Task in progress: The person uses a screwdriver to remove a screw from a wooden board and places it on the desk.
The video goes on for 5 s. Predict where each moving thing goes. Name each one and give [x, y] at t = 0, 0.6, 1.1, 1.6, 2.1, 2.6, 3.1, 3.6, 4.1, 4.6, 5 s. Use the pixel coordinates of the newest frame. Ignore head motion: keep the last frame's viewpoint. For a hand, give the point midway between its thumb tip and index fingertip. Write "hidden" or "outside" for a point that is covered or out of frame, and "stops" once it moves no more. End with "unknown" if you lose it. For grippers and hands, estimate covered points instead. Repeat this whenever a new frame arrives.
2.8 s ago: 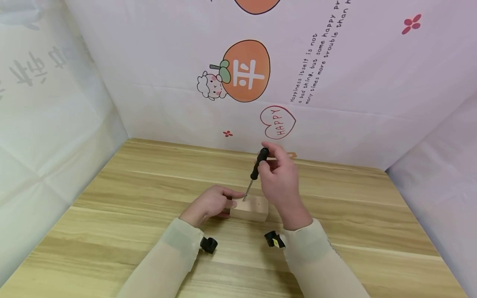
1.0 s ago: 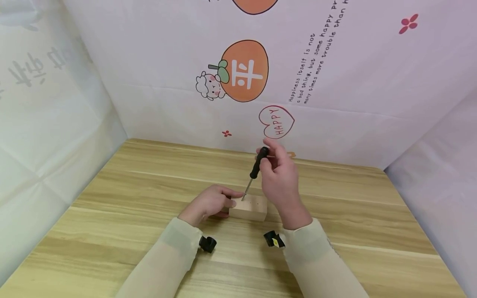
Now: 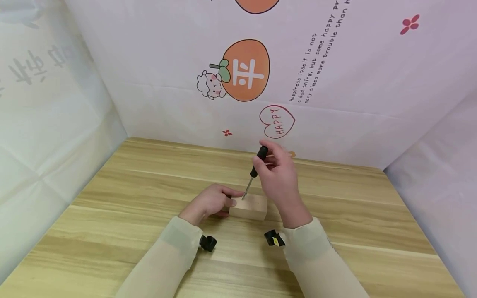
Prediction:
black-handled screwdriver: [256, 168] [256, 167] [257, 167] [258, 167] [260, 166] [273, 165] [339, 181] [340, 218] [337, 228] stops
right hand: [261, 149] [265, 148] [267, 148] [267, 148] [270, 148] [287, 145] [353, 165] [341, 194] [332, 205] [332, 207] unknown

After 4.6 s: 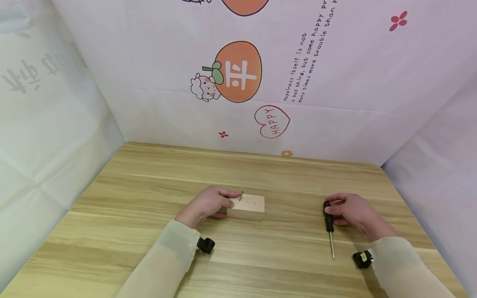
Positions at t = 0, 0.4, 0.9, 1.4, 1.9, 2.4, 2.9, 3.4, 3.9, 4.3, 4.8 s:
left hand: [243, 199] [243, 199] [242, 199] [243, 200] [244, 201] [246, 202] [244, 185] [251, 192] [252, 193] [252, 193] [252, 189]

